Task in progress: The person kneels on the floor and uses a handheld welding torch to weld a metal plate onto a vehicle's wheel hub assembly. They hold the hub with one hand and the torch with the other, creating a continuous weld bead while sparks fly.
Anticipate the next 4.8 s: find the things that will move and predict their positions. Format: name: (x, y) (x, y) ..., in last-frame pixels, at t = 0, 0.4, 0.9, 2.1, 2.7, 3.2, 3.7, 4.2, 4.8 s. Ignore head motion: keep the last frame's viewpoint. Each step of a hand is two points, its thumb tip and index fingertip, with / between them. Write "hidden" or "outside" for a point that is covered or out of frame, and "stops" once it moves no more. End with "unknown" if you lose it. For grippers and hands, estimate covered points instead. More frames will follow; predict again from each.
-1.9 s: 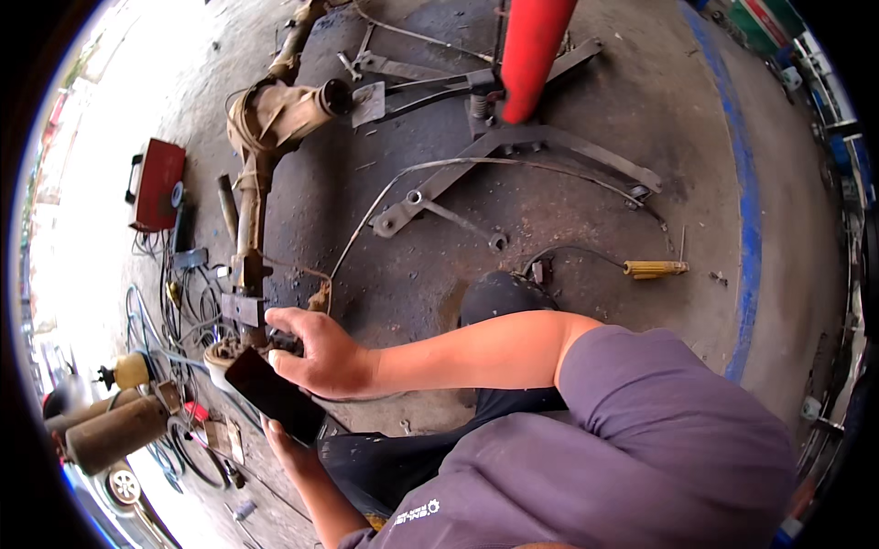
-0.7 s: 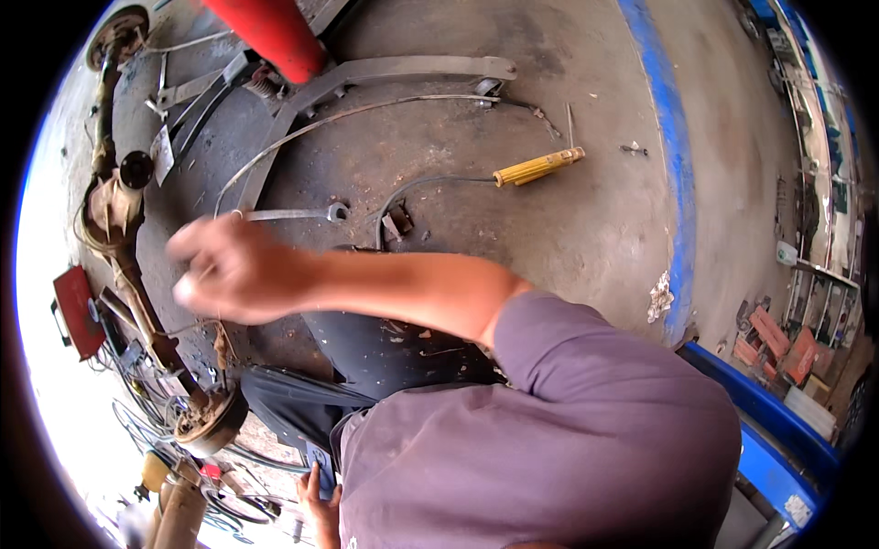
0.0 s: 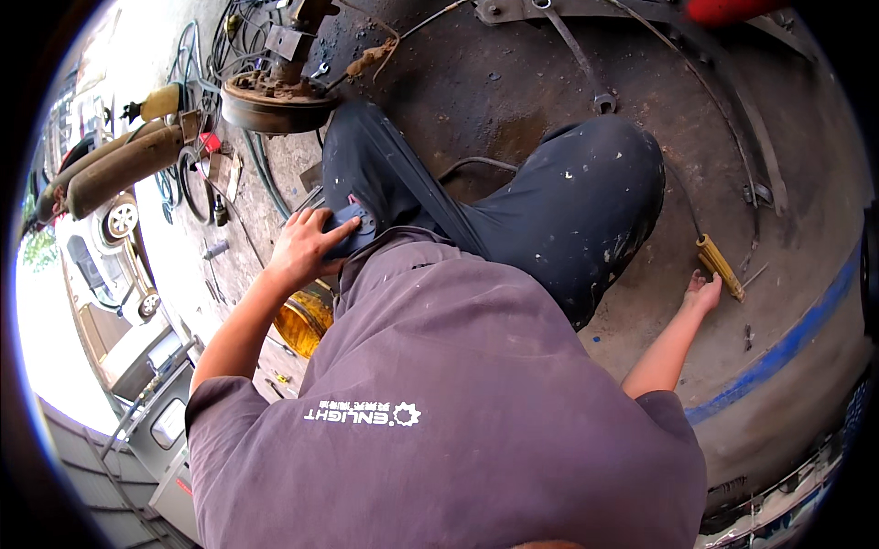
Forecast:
yellow welding electrode holder: (720, 266) (717, 264) (716, 265) outside outside (146, 4) outside outside (326, 1)
rusty rear axle with wheel hubs: (295, 41) (295, 41) (295, 41) (291, 10) outside outside outside outside outside
left hand: (336, 263)/(354, 222) (360, 238)/(349, 199) (373, 236)/(361, 218) (233, 88)/(215, 97) (235, 79)/(230, 82) (239, 71)/(230, 75) (236, 83)/(225, 86) (230, 90)/(218, 99) (228, 88)/(218, 97)
right hand: (715, 273)/(710, 277) (729, 267)/(723, 265) (734, 261)/(723, 260) (666, 35)/(680, 11) outside outside (364, 10)/(378, 2) (366, 37)/(381, 33) (359, 37)/(372, 27)

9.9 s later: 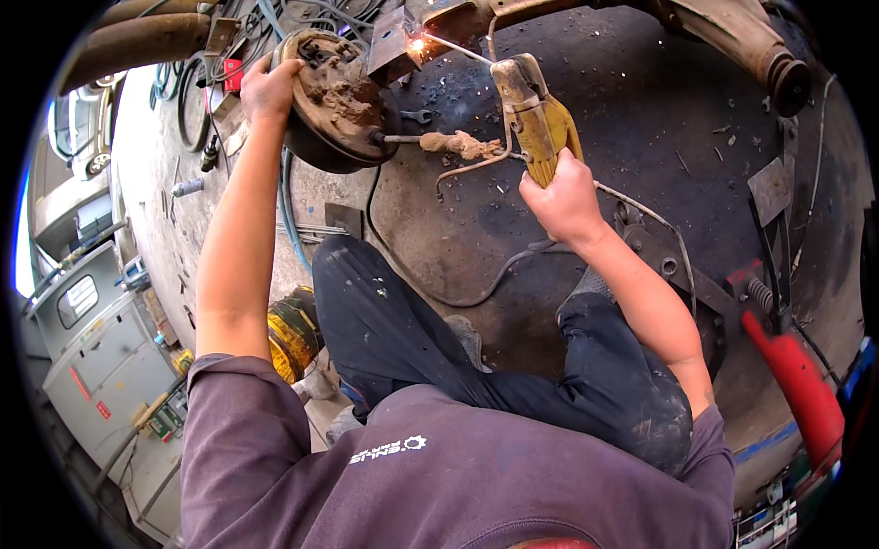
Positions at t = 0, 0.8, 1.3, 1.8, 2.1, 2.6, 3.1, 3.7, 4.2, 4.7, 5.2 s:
yellow welding electrode holder: (536, 124) (526, 123) (524, 123) (523, 120) (522, 119) (521, 115) (520, 113) (522, 111) (518, 110) (535, 107) (542, 127)
rusty rear axle with wheel hubs: (494, 10) (495, 9) (495, 9) (497, 10) (497, 9) (497, 9) (497, 9) (500, 8) (499, 8) (502, 4) (514, 11)
right hand: (525, 175)/(544, 165) (519, 174)/(539, 164) (518, 173)/(539, 163) (517, 171)/(538, 160) (517, 171)/(538, 160) (515, 167)/(538, 157) (515, 167)/(536, 157) (516, 163)/(536, 154) (514, 162)/(536, 152) (522, 161)/(538, 146) (533, 183)/(550, 171)

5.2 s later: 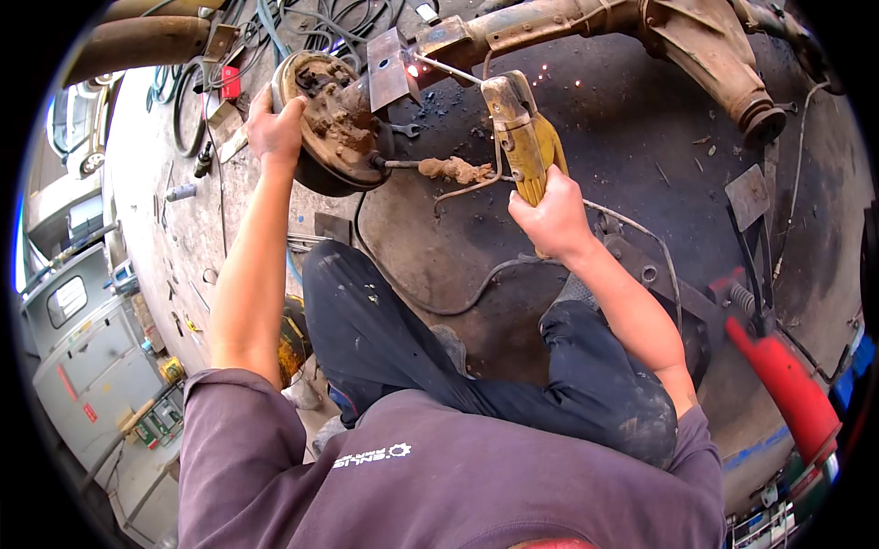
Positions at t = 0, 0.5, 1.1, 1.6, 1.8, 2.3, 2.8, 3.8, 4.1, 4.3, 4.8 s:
yellow welding electrode holder: (523, 140) (534, 162) (527, 175) stops
rusty rear axle with wheel hubs: (501, 29) (511, 54) stops
left hand: (298, 98)/(268, 84) (316, 147)/(276, 130) stops
right hand: (514, 193)/(530, 182) (525, 216)/(538, 199) stops

